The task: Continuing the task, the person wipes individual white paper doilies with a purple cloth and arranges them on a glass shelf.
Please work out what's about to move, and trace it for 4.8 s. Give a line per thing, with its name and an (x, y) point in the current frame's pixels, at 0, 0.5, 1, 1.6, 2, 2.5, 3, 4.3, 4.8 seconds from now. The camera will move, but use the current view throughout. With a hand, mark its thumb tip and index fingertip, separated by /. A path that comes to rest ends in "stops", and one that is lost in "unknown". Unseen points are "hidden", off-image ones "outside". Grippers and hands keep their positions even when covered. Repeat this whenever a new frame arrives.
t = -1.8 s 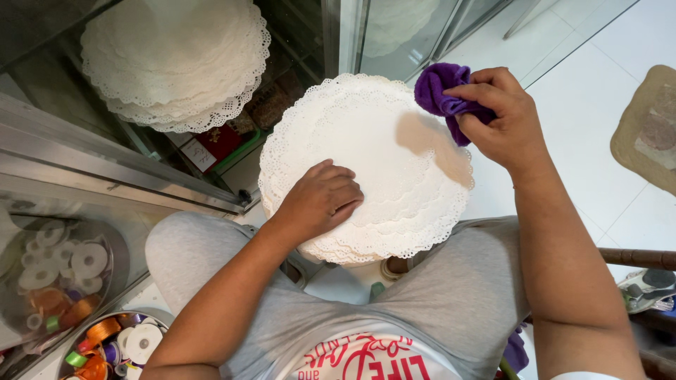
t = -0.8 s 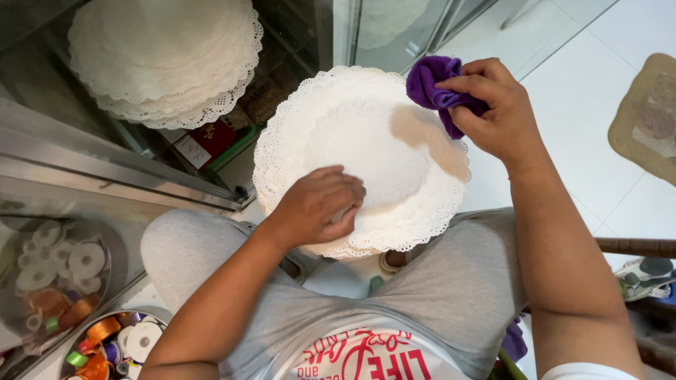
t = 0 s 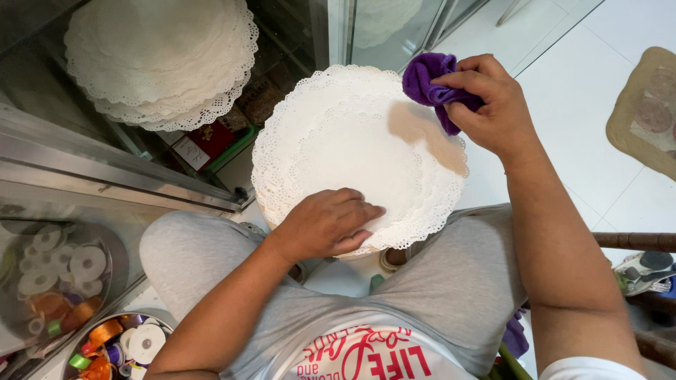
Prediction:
purple cloth: (433, 84) (432, 80) (439, 89) (444, 89) (440, 91) (438, 91) (436, 90) (345, 144) (349, 171)
white paper doily: (360, 172) (350, 146) outside (154, 20) (142, 24) (142, 24) (141, 21) (156, 40) (156, 40)
left hand: (370, 231)/(382, 211) (297, 147)/(315, 150) (126, 27)/(135, 29) (138, 51)/(145, 44) (174, 43)/(144, 21) (210, 49)/(179, 37) (209, 53)/(176, 28) (382, 273)/(381, 201) (332, 181)/(325, 145)
right hand: (458, 105)/(435, 84) (456, 99)/(436, 77) (460, 107)/(444, 85) (465, 109)/(448, 86) (460, 109)/(444, 87) (458, 109)/(442, 88) (458, 108)/(440, 87) (370, 151)/(345, 144) (378, 175)/(351, 174)

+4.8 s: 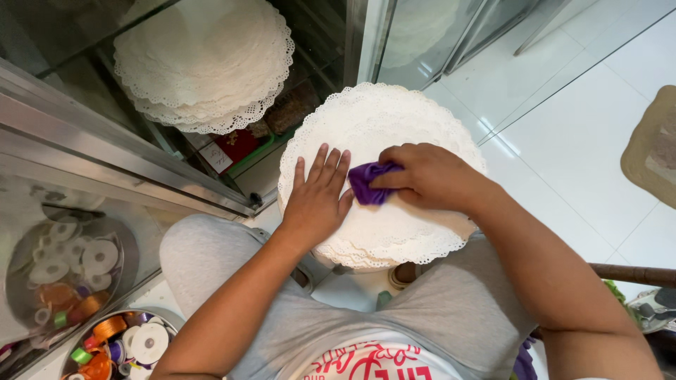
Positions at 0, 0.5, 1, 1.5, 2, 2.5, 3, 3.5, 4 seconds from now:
purple cloth: (371, 182) (377, 165) (415, 218) (382, 190) (499, 92) (494, 93) (494, 93) (471, 97) (476, 103)
white paper doily: (380, 179) (380, 179) (380, 179) (380, 179) (380, 179) (385, 179) (347, 112) (192, 18) (199, 29)
left hand: (353, 191)/(348, 155) (331, 164)/(348, 147) (329, 169)/(349, 150) (329, 168)/(348, 149) (358, 191)/(364, 174) (377, 238)/(375, 229) (279, 86)/(291, 71) (159, 42)/(158, 17) (169, 53)/(176, 39)
right hand: (399, 188)/(372, 185) (405, 175)/(383, 160) (434, 214)/(413, 223) (411, 194)/(387, 194) (519, 106)/(509, 86) (513, 109)/(501, 90) (507, 102)/(502, 88) (489, 112)/(479, 93) (489, 115)/(482, 99)

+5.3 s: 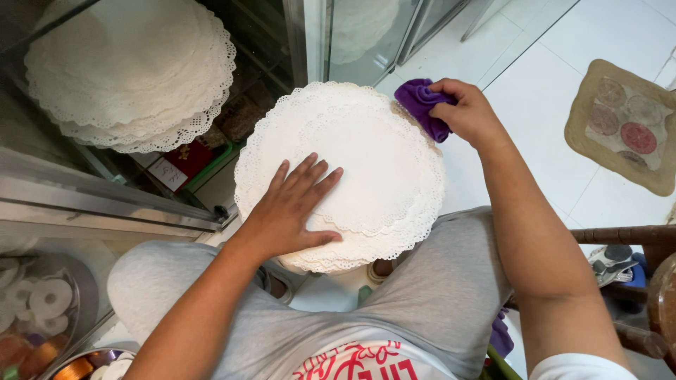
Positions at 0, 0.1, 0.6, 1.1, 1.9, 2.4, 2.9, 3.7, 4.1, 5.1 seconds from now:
purple cloth: (423, 104) (412, 112) (415, 93) (358, 123) (321, 142) (342, 129) (392, 172) (366, 120) (409, 126) (428, 92)
white paper doily: (355, 172) (355, 172) (355, 172) (355, 172) (355, 172) (355, 172) (355, 172) (355, 172) (355, 172) (356, 155)
left hand: (342, 242)/(341, 175) (338, 231)/(339, 172) (328, 214)/(338, 197) (367, 259)/(368, 217) (369, 265)/(366, 221) (332, 207)/(310, 150) (331, 218)/(304, 151) (331, 217)/(310, 149) (331, 218)/(309, 149) (354, 215)/(355, 209)
right hand: (429, 111)/(424, 94) (420, 121)/(414, 103) (427, 108)/(423, 86) (381, 142)/(363, 121) (350, 159)/(325, 150) (363, 147)/(345, 128) (412, 174)/(395, 174) (396, 142)/(371, 123) (433, 143)/(413, 126) (448, 112)/(431, 88)

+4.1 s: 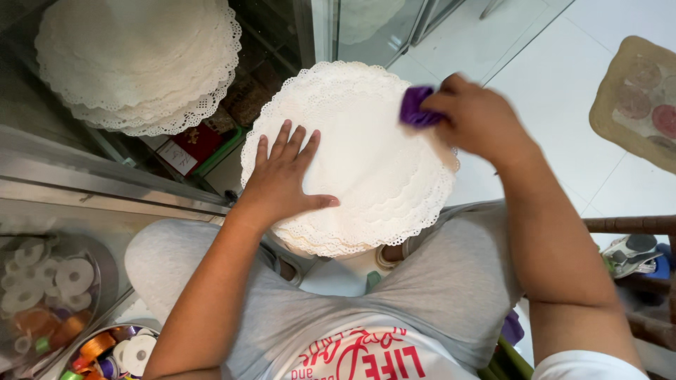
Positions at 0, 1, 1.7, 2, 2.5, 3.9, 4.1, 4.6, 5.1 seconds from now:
purple cloth: (419, 108) (440, 71) (435, 74) (434, 75) (433, 75) (429, 68) (441, 77) (439, 82) (437, 82)
white paper doily: (360, 139) (363, 137) (362, 138) (362, 138) (363, 138) (372, 139) (300, 76) (134, 13) (138, 22)
left hand: (338, 203)/(316, 133) (360, 200)/(362, 194) (370, 214)/(373, 189) (369, 212)/(369, 199) (366, 204)/(366, 200) (346, 182)/(357, 155) (230, 77)/(235, 49) (113, 37)/(90, 13) (124, 32)/outside
right hand: (445, 126)/(423, 108) (461, 92)/(443, 66) (457, 95)/(438, 70) (456, 95)/(437, 71) (455, 95)/(436, 71) (448, 90)/(434, 62) (457, 96)/(448, 70) (454, 101)/(445, 77) (455, 102)/(443, 79)

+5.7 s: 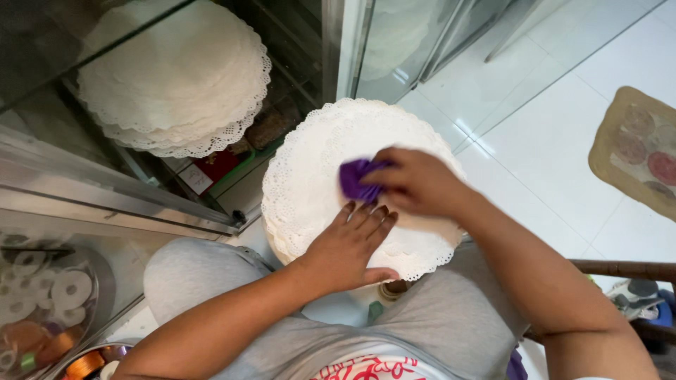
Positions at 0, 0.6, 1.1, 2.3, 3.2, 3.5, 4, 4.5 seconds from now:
purple cloth: (361, 179) (368, 129) (416, 113) (439, 156) (386, 150) (419, 127) (464, 100) (459, 104)
white paper doily: (374, 167) (374, 167) (374, 167) (374, 167) (374, 167) (374, 167) (374, 167) (390, 161)
left hand: (396, 278)/(393, 218) (397, 277)/(391, 219) (374, 213)/(366, 167) (378, 221)/(362, 168) (386, 247)/(383, 213) (386, 242)/(381, 213) (385, 228)/(380, 186) (375, 219)/(372, 216)
right hand: (386, 188)/(365, 174) (394, 148)/(366, 128) (436, 138)/(419, 114) (458, 168)/(447, 156) (416, 169)/(392, 149) (436, 144)/(425, 125) (477, 121)/(472, 94) (472, 124)/(462, 100)

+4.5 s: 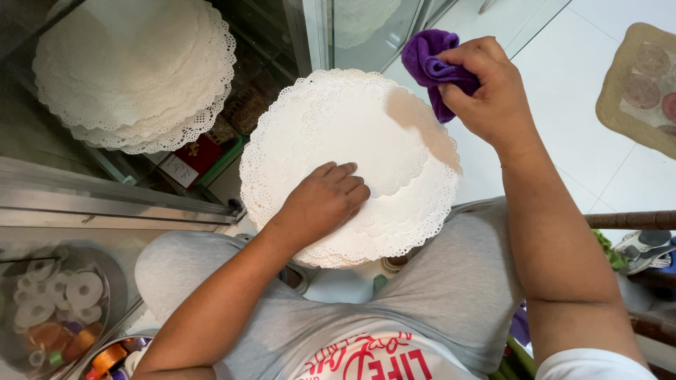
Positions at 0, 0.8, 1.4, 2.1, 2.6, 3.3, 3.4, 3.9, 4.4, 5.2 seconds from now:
purple cloth: (433, 65) (412, 76) (375, 84) (421, 63) (445, 69) (447, 75) (444, 75) (380, 108) (363, 98) (366, 108)
white paper doily: (364, 136) (327, 130) (347, 154) (327, 149) (97, 1) (127, 42) (126, 40) (121, 44) stops
left hand: (360, 198)/(356, 196) (261, 132)/(288, 120) (316, 173)/(326, 161) (288, 140)/(298, 132) (62, 26)/(7, 20) (115, 54)/(43, 23) (112, 52)/(45, 23) (393, 269)/(404, 209) (388, 281)/(394, 211) (350, 191)/(331, 140)
right hand: (449, 87)/(436, 61) (429, 99)/(416, 72) (393, 109)/(375, 73) (436, 84)/(424, 48) (457, 87)/(452, 53) (458, 93)/(453, 60) (455, 93)/(449, 61) (400, 128)/(384, 101) (382, 116)/(362, 100) (393, 127)/(370, 100)

